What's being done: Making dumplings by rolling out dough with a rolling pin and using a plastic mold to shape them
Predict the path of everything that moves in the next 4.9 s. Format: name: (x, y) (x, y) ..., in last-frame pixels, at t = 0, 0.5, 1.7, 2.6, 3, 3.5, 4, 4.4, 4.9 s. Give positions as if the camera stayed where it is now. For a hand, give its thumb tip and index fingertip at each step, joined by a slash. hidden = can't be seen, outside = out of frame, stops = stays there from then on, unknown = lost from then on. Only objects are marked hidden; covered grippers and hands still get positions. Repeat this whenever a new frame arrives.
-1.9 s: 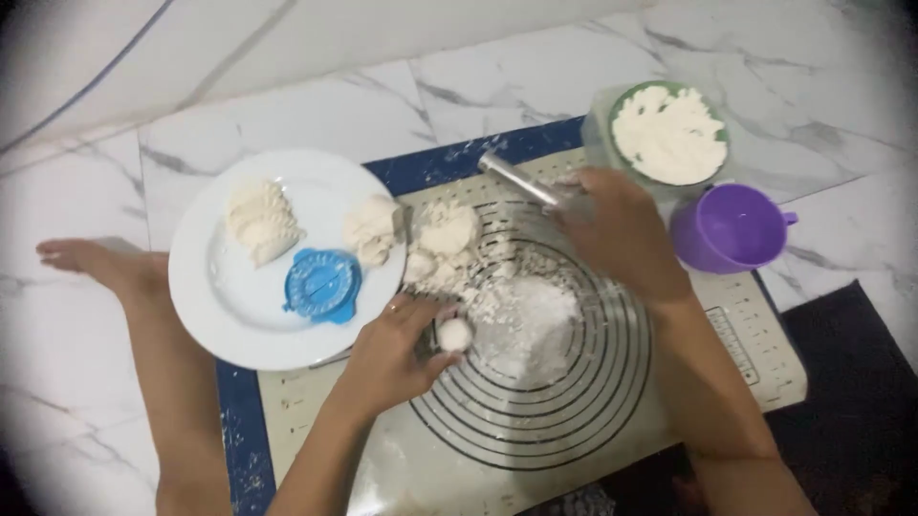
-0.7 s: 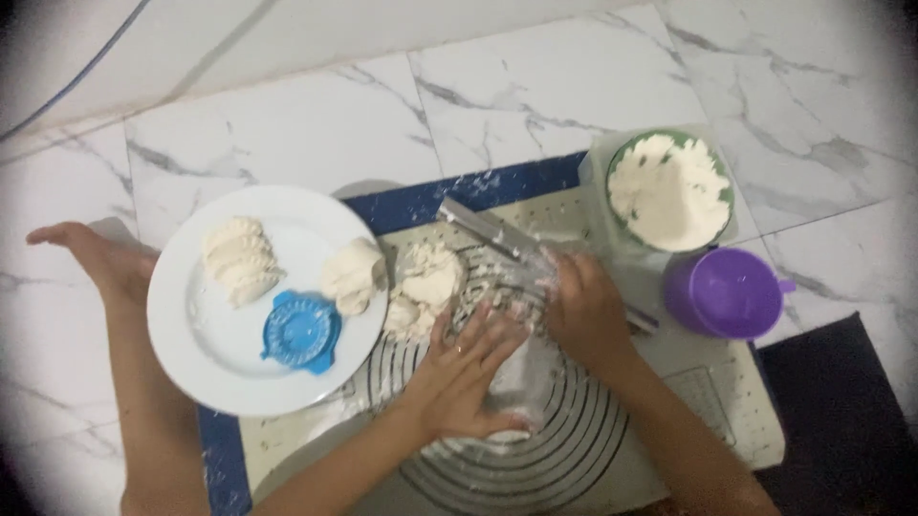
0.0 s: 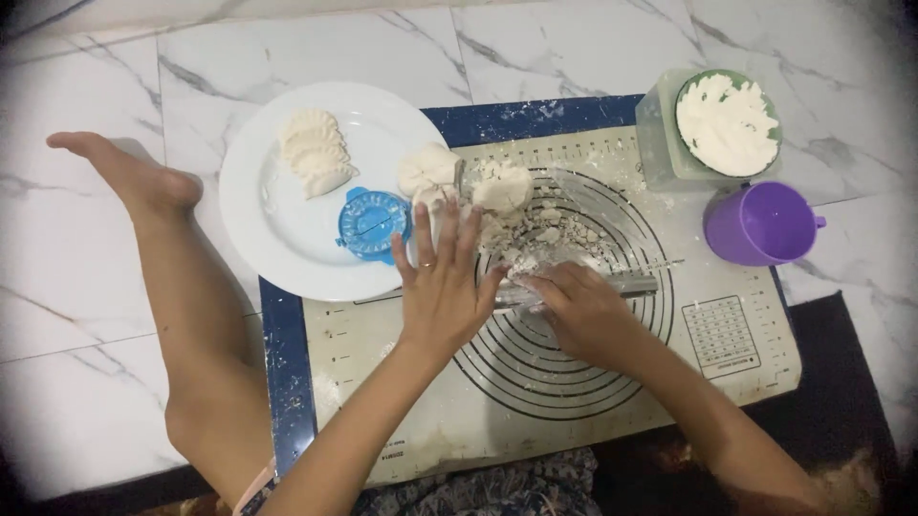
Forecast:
metal rolling pin: (534, 292) (530, 296) (530, 280) (529, 275) (529, 285) (531, 289) (533, 304) (532, 289) (529, 270)
left hand: (504, 267)/(469, 206) (508, 273)/(468, 210) (523, 263)/(478, 192) (521, 256)/(473, 192) (520, 279)/(472, 214) (526, 290)/(477, 220) (525, 305)/(476, 232) (526, 292)/(481, 221) (524, 269)/(480, 198)
right hand: (532, 305)/(521, 279) (529, 279)/(544, 219) (525, 256)/(549, 194) (527, 248)/(541, 190) (522, 263)/(543, 210) (524, 266)/(553, 205) (531, 290)/(555, 229) (528, 270)/(555, 207) (520, 244)/(549, 183)

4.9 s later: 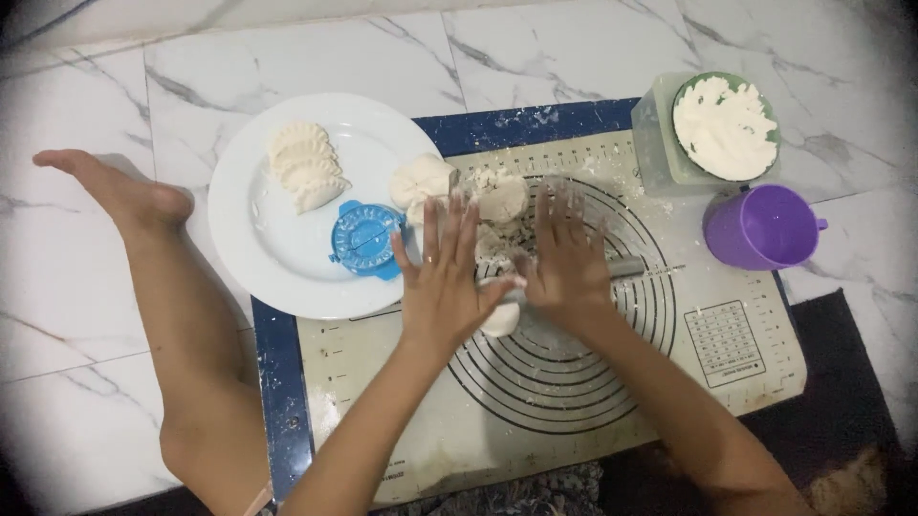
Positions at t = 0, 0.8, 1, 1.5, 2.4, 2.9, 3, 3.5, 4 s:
metal rolling pin: (524, 280) (527, 280) (527, 309) (524, 281) (526, 286) (529, 305) (535, 306) (531, 322) (529, 316)
left hand: (519, 280)/(473, 208) (525, 281)/(472, 208) (529, 323)/(470, 246) (526, 289)/(471, 214) (526, 307)/(469, 236) (515, 315)/(468, 243) (511, 307)/(455, 230) (515, 294)/(452, 234) (516, 291)/(454, 232)
right hand: (514, 254)/(543, 191) (520, 260)/(544, 199) (525, 296)/(546, 233) (515, 258)/(537, 197) (514, 260)/(537, 195) (531, 321)/(525, 284) (534, 320)/(529, 291) (524, 323)/(529, 268) (529, 297)/(537, 240)

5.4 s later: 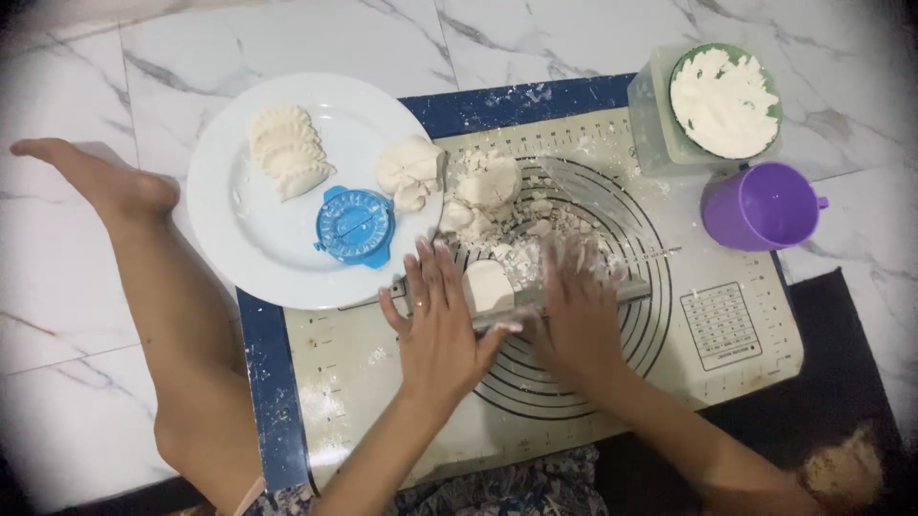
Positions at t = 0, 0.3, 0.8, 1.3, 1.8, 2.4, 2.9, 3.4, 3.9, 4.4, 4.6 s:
metal rolling pin: (525, 311) (520, 289) (509, 261) (516, 276) (517, 270) (521, 286) (579, 243) (598, 222) (604, 218) (614, 217) (614, 217)
clear plastic knife: (592, 195) (592, 195) hidden hidden hidden hidden hidden hidden hidden (619, 203) (616, 203)
left hand: (512, 316)/(441, 247) (502, 274)/(430, 211) (484, 216)/(399, 153) (497, 249)/(431, 181) (502, 241)/(435, 175) (496, 260)/(435, 184) (464, 272)/(446, 232) (504, 295)/(496, 253) (500, 296)/(496, 262) (491, 288)/(485, 268) (492, 289)/(486, 268)
right hand: (518, 304)/(543, 233) (498, 265)/(522, 200) (483, 221)/(518, 149) (498, 246)/(533, 174) (500, 242)/(529, 168) (506, 272)/(530, 195) (590, 252)/(594, 257) (599, 248)/(615, 228) (602, 236)/(619, 220) (631, 220)/(632, 207) (628, 221)/(629, 206)

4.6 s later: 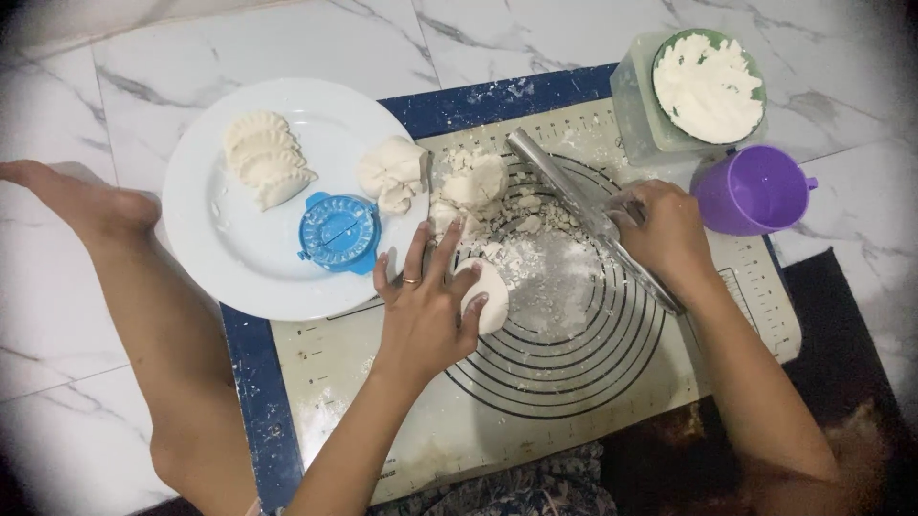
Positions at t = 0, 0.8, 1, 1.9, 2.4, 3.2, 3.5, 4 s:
small round piece of dough: (483, 297) (482, 295) (482, 295) (484, 297) (483, 296) (484, 298) (483, 305) (460, 285)
clear plastic knife: (602, 201) (532, 255) (539, 266) (548, 259) (527, 259) (521, 271) (519, 278) (603, 159)
left hand: (481, 295)/(474, 273) (491, 301)/(476, 262) (497, 307)/(479, 268) (509, 336)/(467, 260) (507, 335)/(462, 255) (500, 338)/(468, 260) (501, 344)/(465, 271) (474, 285)/(466, 279)
right hand: (615, 218)/(616, 203) (572, 271)/(567, 261) (581, 288)/(575, 276) (582, 287)/(570, 277) (566, 263)/(554, 251) (535, 263)/(529, 264) (531, 297)/(530, 298) (623, 190)/(629, 194)

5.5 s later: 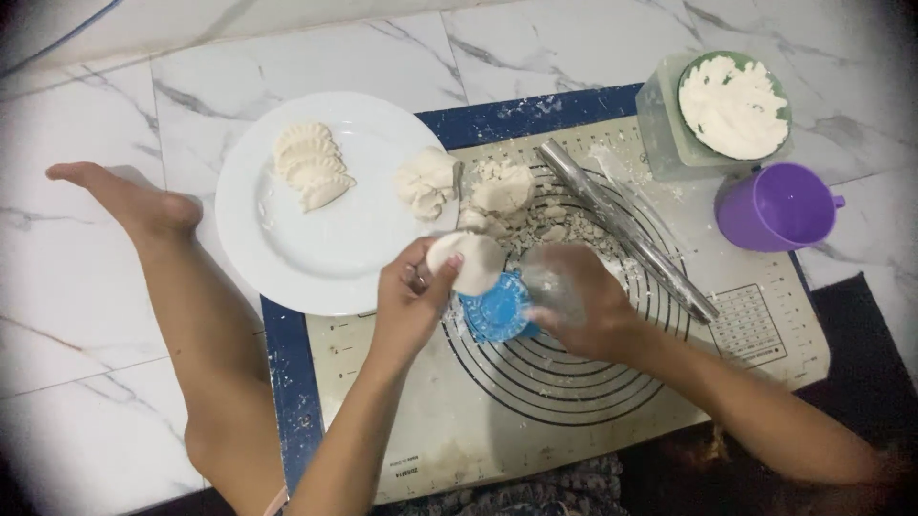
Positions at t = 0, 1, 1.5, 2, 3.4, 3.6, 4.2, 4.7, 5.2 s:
small round piece of dough: (465, 262) (502, 306) (506, 308) (485, 258) (479, 279) (485, 274) (487, 263) (492, 272) (498, 277)
blue plastic dumpling mold: (496, 307) (498, 297) (500, 301) (481, 239) (474, 259) (481, 255) (485, 250) (488, 251) (495, 257)
left hand: (452, 255)/(457, 243) (497, 317)/(471, 269) (492, 341)/(486, 263) (465, 259)/(472, 247) (448, 268)/(457, 274) (456, 264)/(463, 263) (471, 253)/(470, 245) (472, 257)/(476, 239) (478, 258)/(484, 241)
right hand: (518, 328)/(525, 275) (529, 299)/(522, 287) (510, 294)/(508, 262) (504, 243)/(503, 224) (493, 260)/(485, 234) (494, 249)/(483, 239) (510, 245)/(494, 240) (506, 242)/(501, 248) (509, 247)/(500, 252)

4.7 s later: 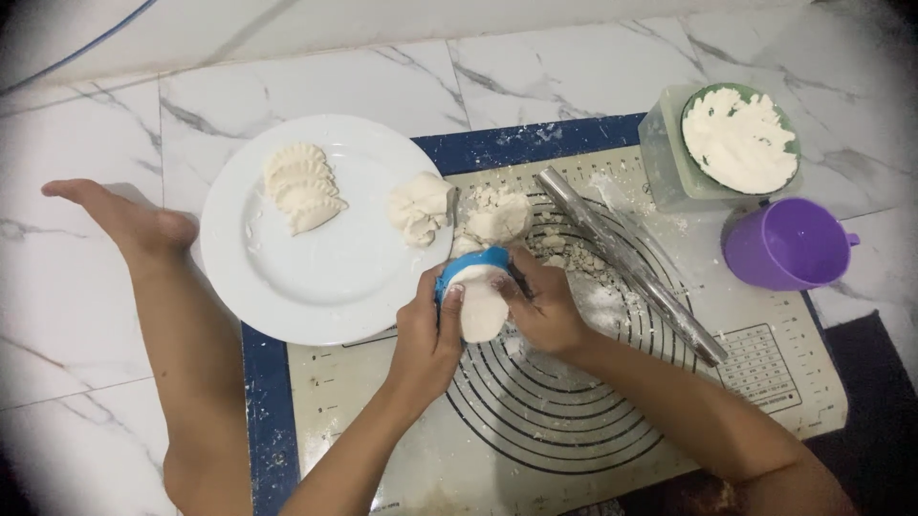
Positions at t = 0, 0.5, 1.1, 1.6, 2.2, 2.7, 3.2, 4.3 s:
small round piece of dough: (478, 302) (483, 308) (480, 315) (494, 284) (482, 277) (524, 305) (531, 318) (482, 294)
blue plastic dumpling mold: (475, 281) (482, 287) (478, 291) (481, 278) (475, 278) (518, 313) (526, 326) (474, 302)
left hand: (456, 287)/(463, 268) (462, 289)/(471, 271) (463, 293)/(470, 275) (430, 282)/(453, 254) (474, 306)/(480, 262) (519, 328)/(501, 310) (520, 335)/(508, 333) (478, 307)/(479, 299)
right hand: (494, 272)/(490, 277) (496, 277)/(488, 281) (488, 284)/(486, 269) (498, 273)/(502, 241) (515, 279)/(489, 239) (574, 266)/(506, 269) (557, 268)/(520, 286) (533, 275)/(477, 262)

